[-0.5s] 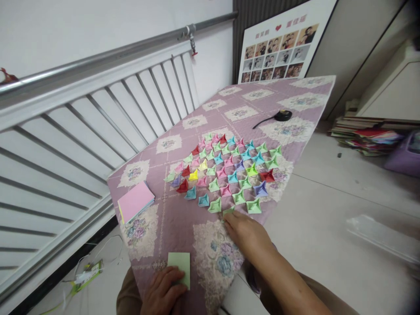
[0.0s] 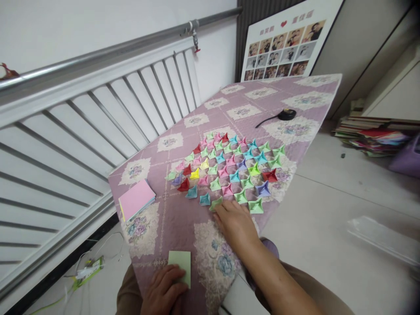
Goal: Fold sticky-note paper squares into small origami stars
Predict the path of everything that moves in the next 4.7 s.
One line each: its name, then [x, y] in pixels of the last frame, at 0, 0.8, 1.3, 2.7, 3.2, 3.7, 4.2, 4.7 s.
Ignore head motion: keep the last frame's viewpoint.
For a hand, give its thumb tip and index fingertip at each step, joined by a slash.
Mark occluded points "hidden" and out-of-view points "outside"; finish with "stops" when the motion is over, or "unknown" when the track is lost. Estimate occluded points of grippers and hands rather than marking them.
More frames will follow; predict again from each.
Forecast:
light green sticky-note paper: [180, 268] [180, 268] [180, 268] [175, 264] [175, 266] [174, 266] [174, 265] [169, 264]
left hand: [176, 289]/[184, 288] [176, 288]/[184, 287] [175, 288]/[184, 286] [181, 295]/[190, 285] [167, 312]/[174, 287] [163, 288]/[170, 279] [167, 280]/[171, 279] [158, 274]/[165, 271]
right hand: [216, 213]/[216, 214] [217, 207]/[213, 207] [215, 207]/[215, 209] [177, 250]/[173, 237] [175, 246]/[176, 231] [174, 247]/[174, 233] [178, 242]/[179, 237] [178, 261]/[179, 250]

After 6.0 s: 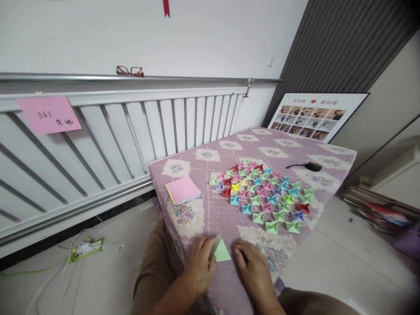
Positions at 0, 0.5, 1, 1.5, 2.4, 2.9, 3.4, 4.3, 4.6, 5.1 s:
light green sticky-note paper: [220, 250] [211, 253] [216, 239] [217, 245] [210, 243] [210, 245] [208, 241] [206, 238] stops
left hand: [210, 258]/[217, 240] [202, 243]/[209, 237] [207, 238]/[207, 222] [211, 244]/[213, 224] [207, 253]/[211, 251] [204, 256]/[211, 253] stops
right hand: [237, 250]/[234, 248] [236, 250]/[234, 247] [232, 257]/[230, 236] [230, 257]/[217, 247] [225, 258]/[216, 251] [226, 257]/[216, 249] [221, 250]/[220, 251] [219, 240]/[224, 249] stops

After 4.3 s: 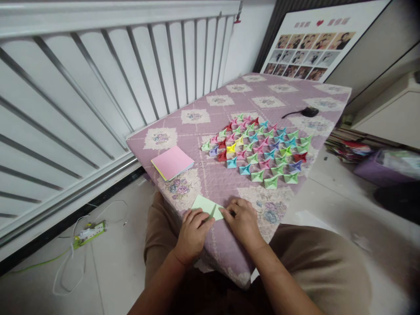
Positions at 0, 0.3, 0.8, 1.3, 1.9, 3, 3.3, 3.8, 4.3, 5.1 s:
right hand: [222, 208]/[227, 215] [222, 207]/[227, 214] [221, 206]/[227, 213] [222, 207]/[228, 213] [228, 208]/[233, 213] [232, 208]/[236, 212] [232, 215]/[227, 211] [221, 231]/[217, 220] [233, 227]/[229, 215] [231, 214]/[229, 202]

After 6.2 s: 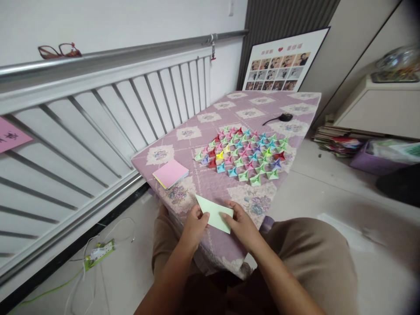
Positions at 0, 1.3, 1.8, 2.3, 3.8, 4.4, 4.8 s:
light green sticky-note paper: [215, 214] [208, 213] stops
left hand: [211, 213]/[208, 209] [204, 224]/[209, 225] [202, 225]/[207, 222] [201, 229]/[209, 222] [203, 230]/[208, 225] [204, 231]/[208, 226] [200, 232]/[207, 225]
right hand: [223, 213]/[224, 202] [219, 221]/[217, 220] [217, 214]/[222, 219] [217, 213]/[222, 219] [217, 214]/[225, 218] [218, 221]/[214, 216] [209, 237]/[207, 221]

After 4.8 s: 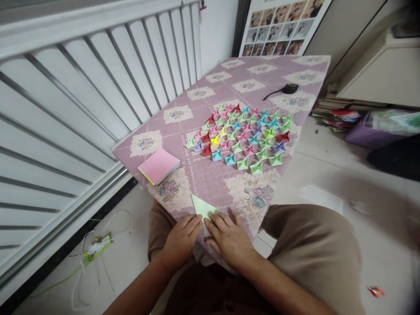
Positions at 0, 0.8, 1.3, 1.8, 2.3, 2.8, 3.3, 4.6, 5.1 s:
light green sticky-note paper: [204, 209] [206, 210] [204, 211] [205, 209] [207, 209] [212, 207] [222, 196] [224, 201] [226, 202]
left hand: [197, 233]/[203, 223] [198, 231]/[203, 224] [190, 235]/[200, 228] [203, 217]/[195, 198] [205, 221]/[197, 196] [210, 216]/[213, 215] [219, 201]/[223, 204] [223, 201]/[228, 201] [224, 202]/[229, 202]
right hand: [207, 238]/[204, 220] [226, 214]/[226, 202] [213, 209]/[212, 199] [214, 209]/[212, 199] [216, 210]/[217, 210] [221, 209]/[224, 212] [236, 190]/[233, 191] [241, 197]/[236, 196] [240, 196]/[236, 197]

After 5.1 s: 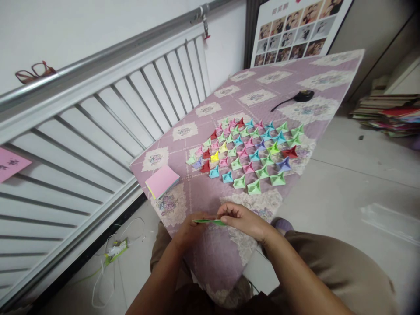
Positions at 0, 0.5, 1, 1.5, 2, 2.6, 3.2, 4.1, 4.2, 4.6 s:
light green sticky-note paper: [209, 221] [211, 218] [210, 220] [213, 220] [215, 216] [218, 222] [216, 226] [227, 231] [228, 233] [231, 239]
left hand: [209, 222]/[215, 221] [209, 222]/[214, 227] [209, 222]/[216, 221] [209, 222]/[215, 223] [211, 224]/[216, 226] [213, 224]/[212, 231] [209, 226]/[209, 232] [221, 235]/[213, 206] [218, 236]/[213, 205] [223, 238]/[228, 219]
right hand: [220, 217]/[219, 217] [220, 217]/[222, 219] [220, 220]/[221, 221] [221, 217]/[223, 220] [226, 218]/[220, 215] [222, 218]/[217, 222] [224, 227]/[215, 227] [224, 224]/[224, 230] [224, 225]/[225, 231] [225, 228]/[227, 236]

